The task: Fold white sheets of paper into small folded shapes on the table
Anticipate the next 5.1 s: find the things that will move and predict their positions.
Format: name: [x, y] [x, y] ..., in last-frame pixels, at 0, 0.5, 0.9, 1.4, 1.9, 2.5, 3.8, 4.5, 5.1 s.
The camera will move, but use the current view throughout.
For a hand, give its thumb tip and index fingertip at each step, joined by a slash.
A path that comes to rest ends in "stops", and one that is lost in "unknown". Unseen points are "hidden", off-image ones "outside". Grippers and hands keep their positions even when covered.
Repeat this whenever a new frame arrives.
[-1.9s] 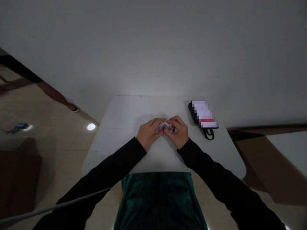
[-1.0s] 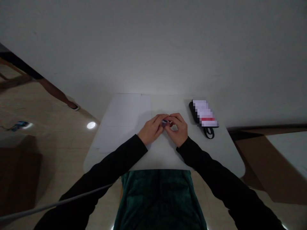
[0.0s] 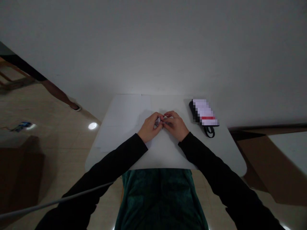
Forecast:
left hand: [162, 124]/[163, 121] [158, 124]/[160, 121] [161, 127]/[157, 122] [156, 128]/[154, 123] [156, 126]/[156, 123] [158, 121]/[158, 117] [157, 121]/[155, 118] [160, 123]/[155, 119] [159, 123]/[155, 120]

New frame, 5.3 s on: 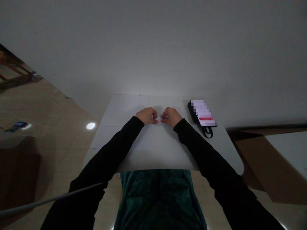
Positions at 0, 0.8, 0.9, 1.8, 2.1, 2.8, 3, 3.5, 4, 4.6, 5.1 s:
small folded white paper shape: [159, 119] [160, 118] [160, 117] [159, 119] [159, 118] [158, 117] [159, 117] [159, 115] [170, 102] [171, 105] [171, 105]
left hand: [157, 123]/[155, 121] [154, 118]/[154, 119] [155, 118]/[154, 120] [156, 121]/[154, 120] [158, 122]/[155, 119] [159, 122]/[155, 118] [159, 122]/[155, 118] [159, 120]/[158, 116] [123, 104]/[118, 100] [116, 115]/[104, 107] [114, 112]/[105, 108]
right hand: [162, 121]/[162, 119] [163, 120]/[162, 119] [162, 120]/[162, 119] [162, 120]/[161, 120] [161, 119]/[161, 118] [160, 118]/[161, 118] [160, 120]/[160, 119] [160, 116]/[160, 116] [167, 103]/[168, 99] [142, 125]/[141, 117] [142, 125]/[141, 118]

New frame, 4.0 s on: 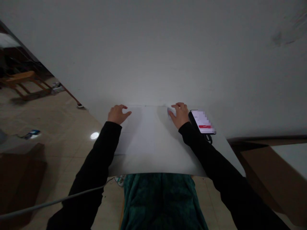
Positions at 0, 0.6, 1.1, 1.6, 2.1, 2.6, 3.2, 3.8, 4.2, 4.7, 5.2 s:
white paper sheet: [135, 124] [135, 124] [135, 124] [136, 119] [138, 113] [144, 121] [154, 113] [165, 115] [168, 115] stops
left hand: [131, 113]/[127, 109] [124, 122]/[114, 116] [122, 120]/[115, 117] unknown
right hand: [169, 112]/[170, 108] [147, 131]/[146, 124] [147, 131]/[146, 125] [147, 131]/[146, 125] [152, 128]/[151, 116] [156, 122]/[156, 123] [164, 111]/[167, 103] [162, 115]/[165, 112] [164, 119]/[165, 118] stops

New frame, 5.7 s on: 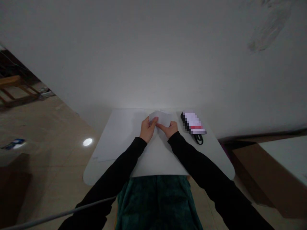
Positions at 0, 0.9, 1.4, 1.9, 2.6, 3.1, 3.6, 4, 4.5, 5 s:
white paper sheet: [160, 119] [160, 119] [157, 119] [158, 121] [159, 122] [156, 119] [152, 116] [149, 115] [147, 112] [151, 112]
left hand: [157, 117]/[158, 117] [160, 120]/[159, 118] [157, 118]/[156, 117] [157, 120]/[155, 121] [158, 122]/[156, 123] [155, 118]/[154, 118] [151, 115]/[150, 117] [149, 113]/[147, 113] [147, 111]/[146, 110] [145, 110]/[142, 109]
right hand: [156, 124]/[159, 125] [156, 123]/[160, 125] [157, 121]/[159, 121] [162, 118]/[164, 119] [169, 113]/[169, 114] [160, 119]/[162, 122] [156, 123]/[157, 125] [154, 123]/[155, 126] [157, 120]/[158, 123] [165, 115]/[163, 116]

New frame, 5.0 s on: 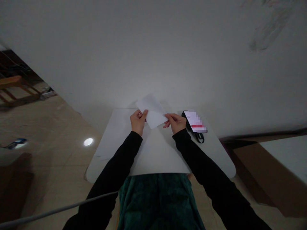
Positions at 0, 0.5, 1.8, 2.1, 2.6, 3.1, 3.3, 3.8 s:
white paper sheet: [153, 112] [159, 116] [158, 119] [158, 120] [157, 119] [165, 108] [158, 113] [156, 117]
left hand: [146, 110]/[143, 109] [155, 120]/[159, 117] [153, 121]/[157, 119] [156, 122]/[159, 121] [152, 119]/[154, 120] [133, 111]/[134, 110] [142, 115]/[142, 111] [153, 121]/[157, 118]
right hand: [166, 114]/[164, 115] [163, 118]/[162, 118] [161, 119]/[159, 120] [161, 120]/[159, 122] [165, 118]/[161, 121] [178, 110]/[177, 111] [168, 114]/[167, 116] [159, 120]/[157, 119]

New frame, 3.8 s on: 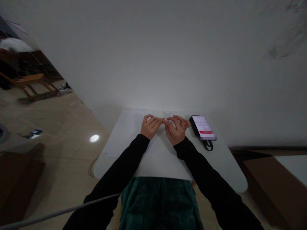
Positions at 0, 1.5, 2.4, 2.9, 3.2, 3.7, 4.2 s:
left hand: [161, 123]/[165, 121] [161, 122]/[165, 121] [152, 118]/[154, 119] [162, 121]/[166, 118] [163, 123]/[166, 121] [151, 113]/[152, 113] [162, 119]/[161, 122]
right hand: [168, 123]/[165, 121] [167, 121]/[166, 123] [175, 117]/[173, 120] [171, 119]/[170, 121] [168, 122]/[167, 120] [176, 115]/[174, 116] [174, 119]/[173, 117]

